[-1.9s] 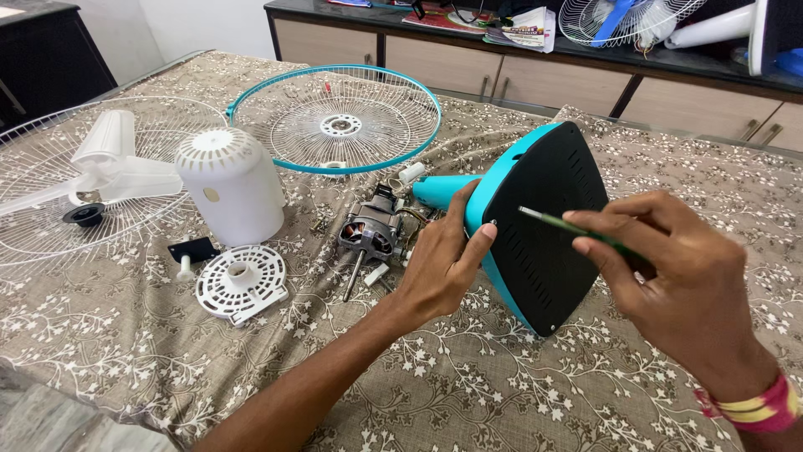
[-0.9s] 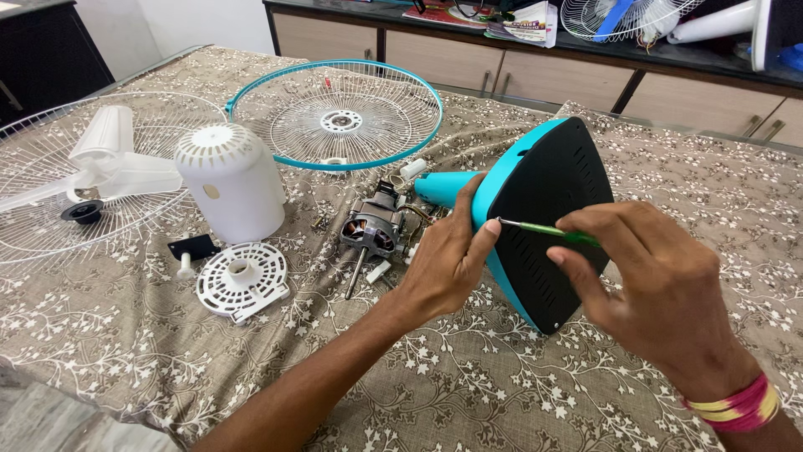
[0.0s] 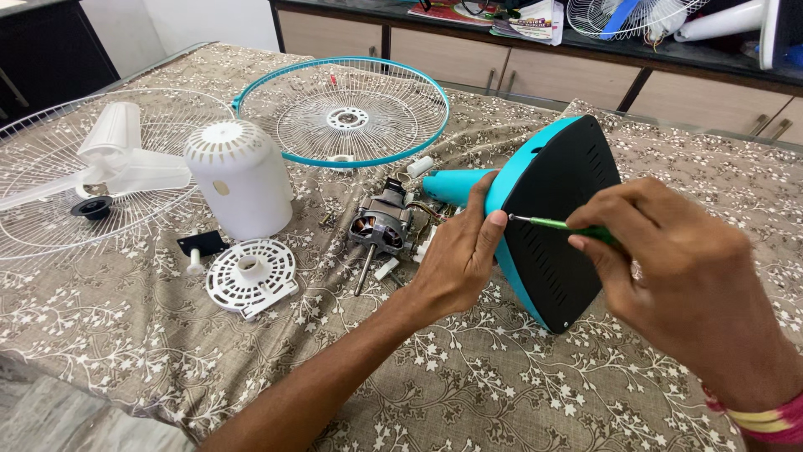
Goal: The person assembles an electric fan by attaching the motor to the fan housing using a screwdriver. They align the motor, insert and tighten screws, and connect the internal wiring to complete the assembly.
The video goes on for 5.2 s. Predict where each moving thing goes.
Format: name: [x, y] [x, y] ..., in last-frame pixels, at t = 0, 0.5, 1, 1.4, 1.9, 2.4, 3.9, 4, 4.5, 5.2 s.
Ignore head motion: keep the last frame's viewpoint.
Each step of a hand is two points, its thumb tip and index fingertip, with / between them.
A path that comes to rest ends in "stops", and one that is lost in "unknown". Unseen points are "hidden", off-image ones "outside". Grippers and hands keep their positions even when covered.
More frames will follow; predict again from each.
teal fan base with black bottom plate: [545, 210] [546, 209] [544, 205] [546, 205] [545, 204] [546, 206] [533, 179] [533, 182] [533, 184] [535, 202]
green screwdriver: [568, 227] [580, 233] [572, 226] [576, 229] [569, 231] [570, 230] [529, 210] [525, 218] [515, 219] [526, 226]
small silver screw: [511, 216] [509, 214] [508, 216] [511, 215] [510, 214] [509, 211] [491, 209] [489, 213] [491, 215] [511, 333]
left hand: [499, 214]/[493, 173] [498, 211]/[492, 171] [499, 210]/[489, 168] [499, 213]/[494, 169] [498, 211]/[492, 172] [494, 212]/[493, 168] [523, 229]/[482, 176] stops
right hand: [575, 246]/[586, 228] [568, 243]/[591, 225] [575, 237]/[601, 225] [571, 239]/[607, 235] [568, 243]/[599, 241] [573, 244]/[590, 223] [605, 229]/[550, 202] [590, 241]/[541, 206] [580, 228]/[539, 208] [547, 222]/[554, 262]

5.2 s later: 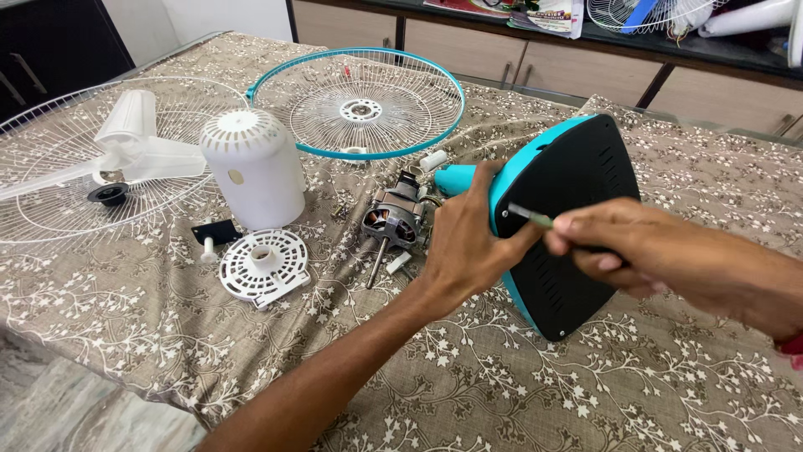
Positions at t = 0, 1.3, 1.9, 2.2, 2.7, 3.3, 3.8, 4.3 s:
teal fan base with black bottom plate: [552, 195] [553, 236] [554, 235] [554, 235] [570, 214] [561, 240] [549, 248] [548, 253]
green screwdriver: [541, 220] [701, 135] [726, 156] [698, 183] [599, 291] [606, 238] [595, 247] [591, 251]
small silver screw: hidden hidden hidden hidden [536, 249] [562, 212] [556, 223] [551, 227]
left hand: [543, 221]/[502, 164] [439, 273]/[442, 280] [399, 275]/[414, 271] [456, 246]/[460, 239] [533, 247]/[537, 230] [550, 236]/[542, 195] [535, 247]/[552, 190] [530, 246]/[547, 191]
right hand: [563, 215]/[568, 256] [639, 169]/[678, 154] [702, 149]/[700, 162] [675, 173]/[658, 183] [541, 258]/[547, 241] [561, 214]/[568, 201] [559, 226]/[566, 215] [556, 233]/[562, 220]

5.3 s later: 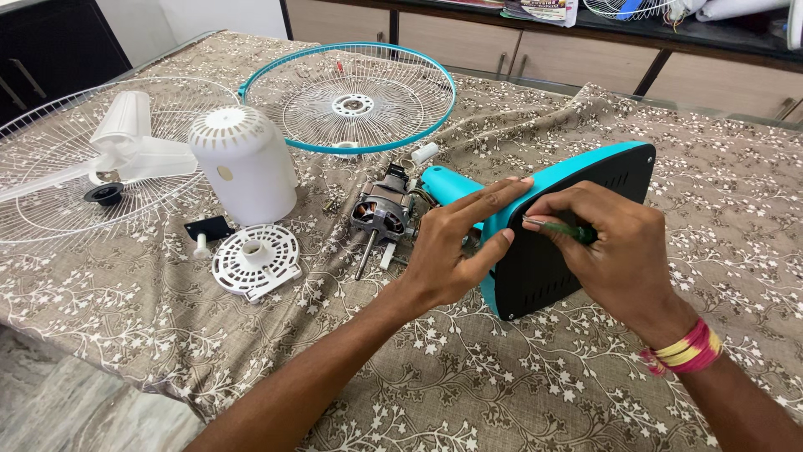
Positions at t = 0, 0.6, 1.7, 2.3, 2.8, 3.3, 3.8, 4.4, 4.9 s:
teal fan base with black bottom plate: [533, 241] [532, 241] [538, 235] [542, 203] [548, 228] stops
green screwdriver: [571, 231] [569, 229] [595, 222] [549, 247] [587, 218] [599, 222] [575, 215] [596, 227] [591, 224]
small silver screw: [524, 218] [520, 217] [524, 213] [524, 213] [524, 213] [530, 206] stops
left hand: [504, 239]/[525, 182] [506, 238]/[528, 181] [519, 235]/[530, 180] [505, 229]/[527, 182] [522, 228]/[526, 165] [523, 228]/[524, 173] stops
right hand: [529, 223]/[535, 209] [526, 214]/[541, 204] [549, 212]/[561, 212] [516, 223]/[543, 234] [590, 234]/[601, 215] [605, 235]/[611, 219] [589, 237]/[602, 211] [600, 241]/[628, 223] [588, 242]/[613, 216]

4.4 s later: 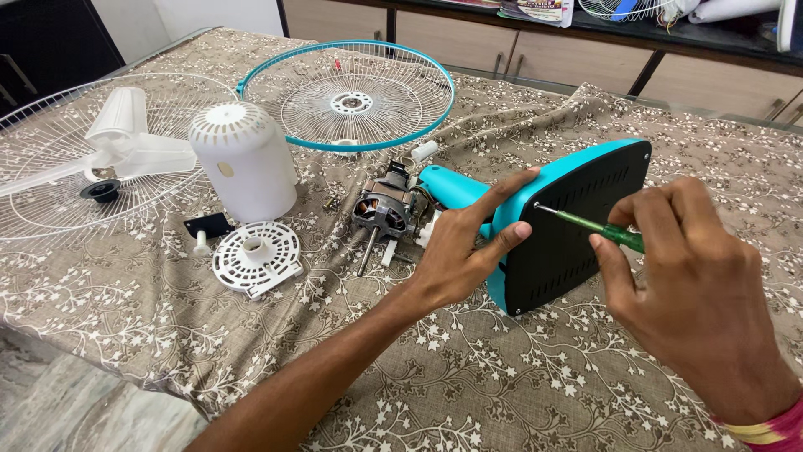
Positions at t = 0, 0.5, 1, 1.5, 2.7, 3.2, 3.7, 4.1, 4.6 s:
teal fan base with black bottom plate: [550, 229] [547, 228] [548, 229] [548, 228] [545, 228] [546, 225] [543, 228] [545, 224] [542, 208]
green screwdriver: [597, 229] [594, 226] [567, 222] [579, 221] [561, 223] [559, 214] [561, 223] [583, 227] [551, 218]
right hand: [601, 242]/[629, 224] [590, 242]/[615, 217] [583, 232]/[599, 240] [584, 239]/[602, 229] [574, 224]/[565, 232] [570, 234]/[580, 220] [574, 215]/[570, 224] [577, 235]/[584, 222] [564, 227]/[558, 234]

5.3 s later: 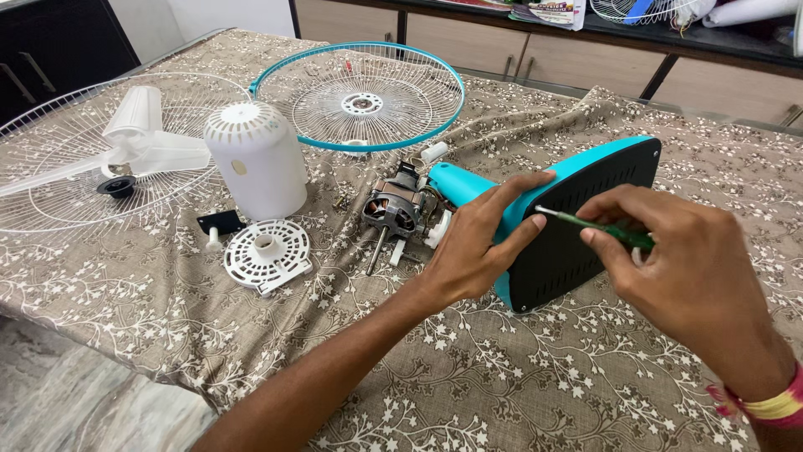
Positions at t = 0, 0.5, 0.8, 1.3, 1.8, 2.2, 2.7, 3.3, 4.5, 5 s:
teal fan base with black bottom plate: [556, 229] [558, 228] [557, 228] [556, 228] [558, 213] [558, 224] [557, 215] [600, 223] [645, 173] [639, 185]
green screwdriver: [597, 227] [602, 230] [599, 229] [567, 222] [569, 230] [630, 201] [593, 206] hidden hidden [532, 246]
left hand: [545, 220]/[552, 176] [547, 220]/[553, 175] [545, 220]/[551, 175] [547, 226]/[551, 173] [548, 219]/[558, 170] [551, 220]/[557, 168] [550, 228]/[529, 167] [520, 246]/[513, 221] [444, 257]/[443, 194] [478, 222]/[469, 189]
right hand: [591, 238]/[598, 224] [597, 235]/[597, 224] [595, 235]/[596, 224] [582, 224]/[579, 236] [575, 220]/[555, 240] [603, 211]/[621, 227] [539, 291]/[569, 161] [595, 273]/[621, 187] [593, 244]/[598, 196] [555, 249]/[520, 207]

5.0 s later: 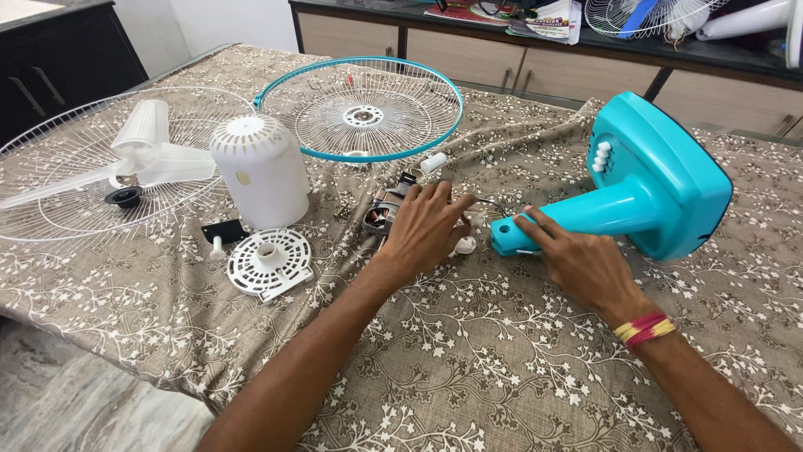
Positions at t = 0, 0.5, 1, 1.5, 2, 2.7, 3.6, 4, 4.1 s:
teal fan base with black bottom plate: [634, 192] [625, 192] [620, 192] [623, 193] [621, 190] [619, 192] [611, 166] [576, 156] [578, 156]
green screwdriver: [529, 252] [524, 264] [512, 251] [513, 253] [512, 253] [516, 251] [544, 228] hidden hidden
left hand: [476, 229]/[468, 197] [468, 172]/[449, 179] [440, 178]/[443, 171] [433, 218]/[433, 221] [452, 224]/[430, 232] [456, 256]/[456, 201] [461, 248]/[464, 212] [444, 233]/[470, 205] [433, 234]/[467, 208]
right hand: [553, 255]/[518, 214] [551, 260]/[512, 220] [539, 242]/[504, 213] [539, 253]/[506, 212] [532, 258]/[508, 213] [541, 251]/[514, 215] [570, 242]/[531, 198] [559, 240]/[520, 209] [560, 242]/[521, 209]

